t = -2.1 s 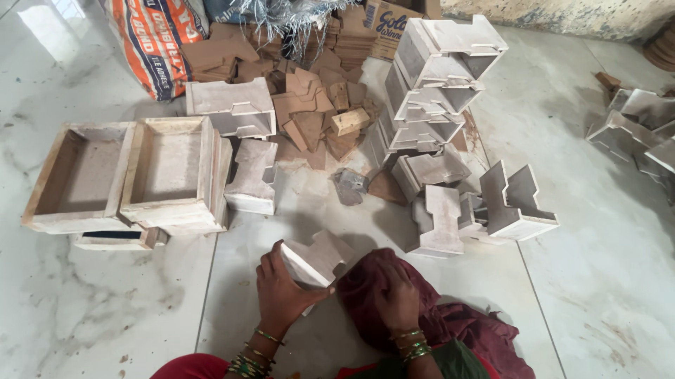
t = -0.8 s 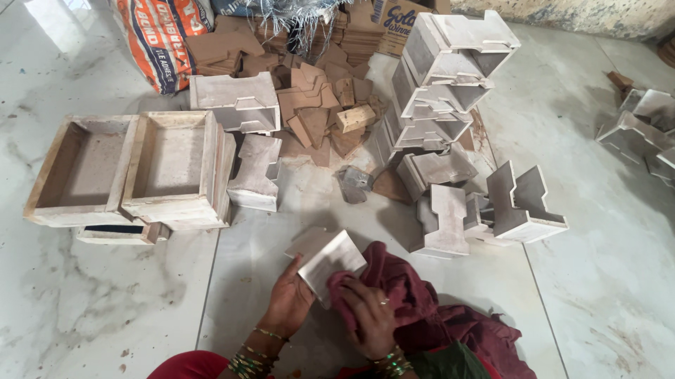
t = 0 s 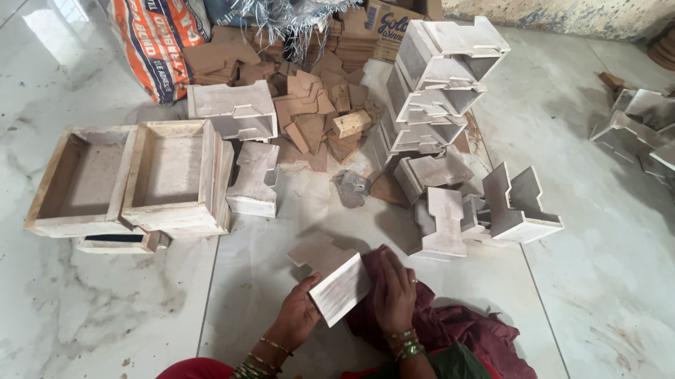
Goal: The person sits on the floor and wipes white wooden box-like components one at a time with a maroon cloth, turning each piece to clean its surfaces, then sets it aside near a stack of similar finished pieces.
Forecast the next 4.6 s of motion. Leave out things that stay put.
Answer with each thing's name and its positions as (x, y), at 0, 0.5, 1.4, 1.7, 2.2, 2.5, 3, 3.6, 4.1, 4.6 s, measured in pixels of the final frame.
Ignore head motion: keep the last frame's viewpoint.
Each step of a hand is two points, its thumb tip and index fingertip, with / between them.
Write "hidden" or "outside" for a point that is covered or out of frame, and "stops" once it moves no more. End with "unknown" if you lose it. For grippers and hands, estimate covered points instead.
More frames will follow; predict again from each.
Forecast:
white wooden notched holder: (332, 277) (330, 273) (327, 266) (325, 273) (315, 274) (314, 277) (315, 276) (307, 274) (309, 271) (320, 272)
left hand: (313, 276)/(327, 274) (312, 277)/(328, 270) (308, 268)/(322, 258) (302, 267)/(321, 260) (286, 272)/(309, 265) (283, 273)/(302, 263) (279, 272)/(299, 260) (271, 267)/(290, 256) (266, 267)/(287, 255) (277, 269)/(299, 256)
right hand: (378, 274)/(378, 253) (377, 274)/(377, 247) (347, 302)/(334, 280) (388, 280)/(390, 253) (323, 317)/(320, 294) (352, 293)/(351, 261) (349, 300)/(345, 270) (369, 299)/(358, 261) (364, 290)/(360, 257) (341, 315)/(334, 288)

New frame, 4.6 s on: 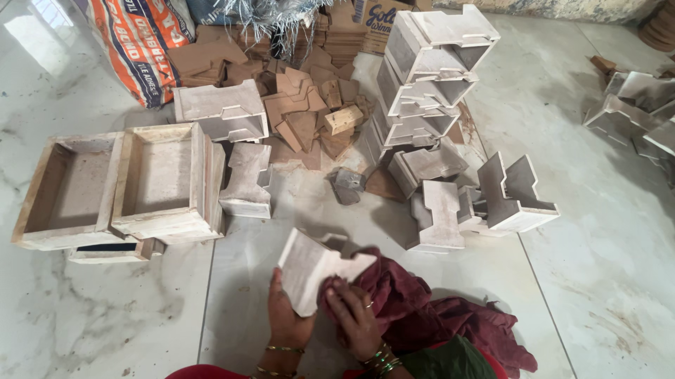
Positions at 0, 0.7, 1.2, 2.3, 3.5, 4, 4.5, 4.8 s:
white wooden notched holder: (319, 271) (305, 263) (305, 261) (333, 265) (352, 294) (349, 291) (364, 307) (366, 304)
maroon cloth: (416, 310) (419, 308) (418, 309) (424, 314) (424, 315) (423, 313) (429, 317) (432, 313)
left hand: (276, 269)/(297, 256) (254, 268)/(275, 253) (251, 266)/(272, 252) (282, 261)/(291, 264) (306, 271)/(341, 274) (301, 269)/(336, 268) (319, 274)/(342, 281) (321, 273)/(346, 282)
right hand: (342, 312)/(334, 286) (350, 297)/(343, 265) (355, 294)/(353, 259) (366, 291)/(365, 277) (344, 302)/(339, 284) (347, 315)/(329, 290) (338, 309)/(326, 290) (337, 307)/(323, 287)

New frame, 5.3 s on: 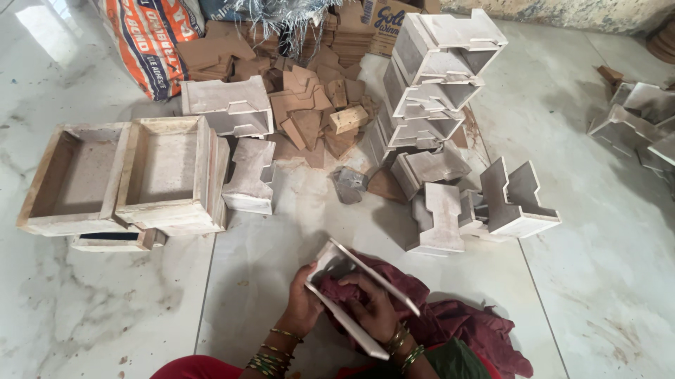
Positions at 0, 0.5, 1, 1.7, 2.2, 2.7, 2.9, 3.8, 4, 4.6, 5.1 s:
white wooden notched holder: (356, 293) (363, 305) (355, 299) (354, 307) (343, 304) (340, 300) (333, 295) (336, 296) (350, 306) (321, 282) (316, 277)
maroon cloth: (426, 314) (429, 316) (426, 316) (423, 319) (419, 320) (417, 317) (417, 320) (418, 320) (418, 322) (407, 318) (411, 319)
left hand: (309, 262)/(332, 260) (319, 269)/(333, 274) (310, 263)/(338, 269) (304, 262)/(340, 270) (306, 261)/(334, 262) (305, 268)/(330, 262) (301, 265)/(322, 258) (301, 265)/(326, 263) (312, 268)/(336, 271) (278, 253)/(300, 246) (273, 256)/(287, 251)
right hand: (351, 301)/(341, 281) (335, 302)/(325, 284) (343, 303)/(327, 283) (335, 304)/(323, 287) (324, 303)/(316, 279) (326, 305)/(318, 282) (325, 324)/(314, 302) (329, 304)/(325, 276) (329, 299)/(329, 276) (336, 332)/(324, 321) (355, 307)/(341, 286)

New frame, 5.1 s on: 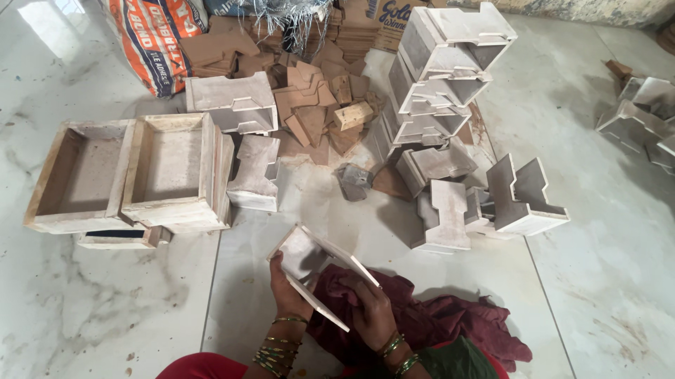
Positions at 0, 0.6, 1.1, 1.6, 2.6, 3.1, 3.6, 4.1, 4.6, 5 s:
white wooden notched holder: (321, 274) (357, 272) (340, 244) (343, 254) (337, 253) (337, 255) (338, 282) stops
maroon cloth: (416, 316) (429, 322) (419, 317) (427, 307) (422, 314) (432, 310) (442, 311) (440, 312) (433, 315) (430, 314)
left hand: (277, 253)/(291, 247) (289, 258)/(311, 253) (320, 262)/(303, 240) (309, 258)/(311, 246) (310, 259)/(299, 248) (307, 256)/(298, 243) (302, 258)/(315, 256) (286, 251)/(309, 259) (287, 251)/(316, 245) (291, 246)/(321, 240)
right hand: (360, 304)/(346, 283) (366, 281)/(368, 265) (356, 290)/(358, 275) (404, 267)/(412, 255) (336, 313)/(322, 294) (399, 275)/(392, 248) (380, 284)/(377, 263) (371, 297)/(367, 270) (363, 285)/(354, 279) (358, 276)/(358, 266)

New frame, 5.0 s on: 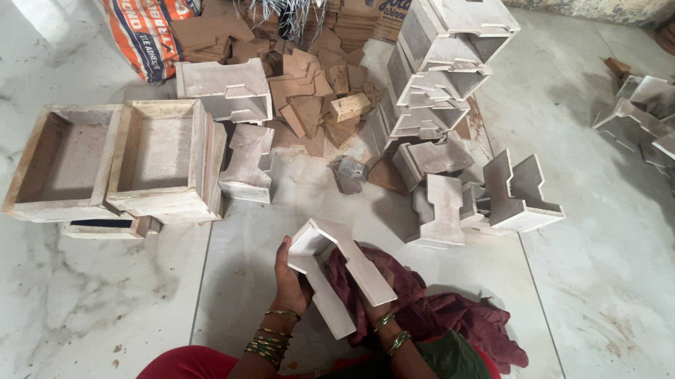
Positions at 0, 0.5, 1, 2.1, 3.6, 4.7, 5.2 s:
white wooden notched holder: (335, 274) (326, 274) (344, 278) (346, 286) (295, 251) (292, 252) (299, 254)
maroon cloth: (422, 307) (425, 306) (423, 305) (419, 306) (420, 306) (419, 307) (402, 298)
left hand: (285, 239)/(316, 233) (275, 230)/(309, 232) (298, 239)/(328, 237) (304, 244)/(330, 245) (235, 239)/(264, 224) stops
right hand: (351, 269)/(352, 259) (367, 262)/(377, 251) (332, 281)/(330, 259) (330, 289)/(326, 264) (365, 283)/(360, 277) (369, 275)/(370, 273) (413, 269)/(400, 257)

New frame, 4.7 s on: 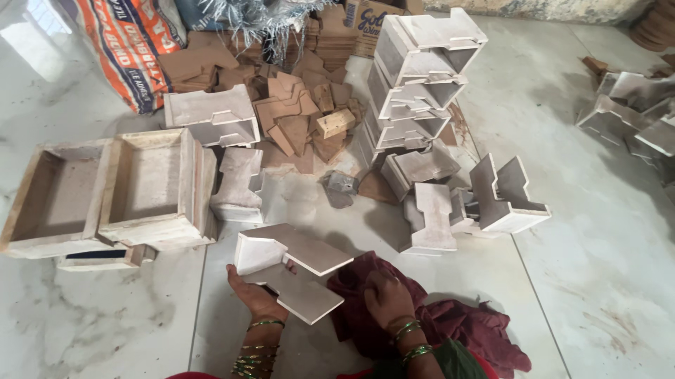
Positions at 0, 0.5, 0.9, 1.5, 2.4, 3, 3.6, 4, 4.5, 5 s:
white wooden notched holder: (290, 270) (297, 271) (285, 270) (307, 278) (325, 278) (310, 270) (311, 252) (310, 264) (320, 278) (332, 287)
maroon cloth: (420, 316) (402, 308) (402, 309) (420, 316) (565, 310) (445, 297) (437, 277) (429, 279) (419, 279) (412, 273)
left hand: (228, 265)/(261, 247) (231, 262)/(262, 248) (220, 265)/(251, 248) (244, 262)/(275, 251) (265, 259)/(294, 248) (251, 253)/(276, 242) (247, 225)/(275, 216) (255, 236)/(284, 229) (271, 247)/(300, 243) (322, 259)/(322, 248)
right hand: (369, 288)/(369, 285) (411, 278)/(397, 266) (434, 266)/(427, 276) (366, 289)/(393, 246) outside (390, 262)/(399, 252) (401, 229)/(393, 219) (371, 243)/(367, 234) (369, 270)/(357, 264) (357, 255)/(342, 243)

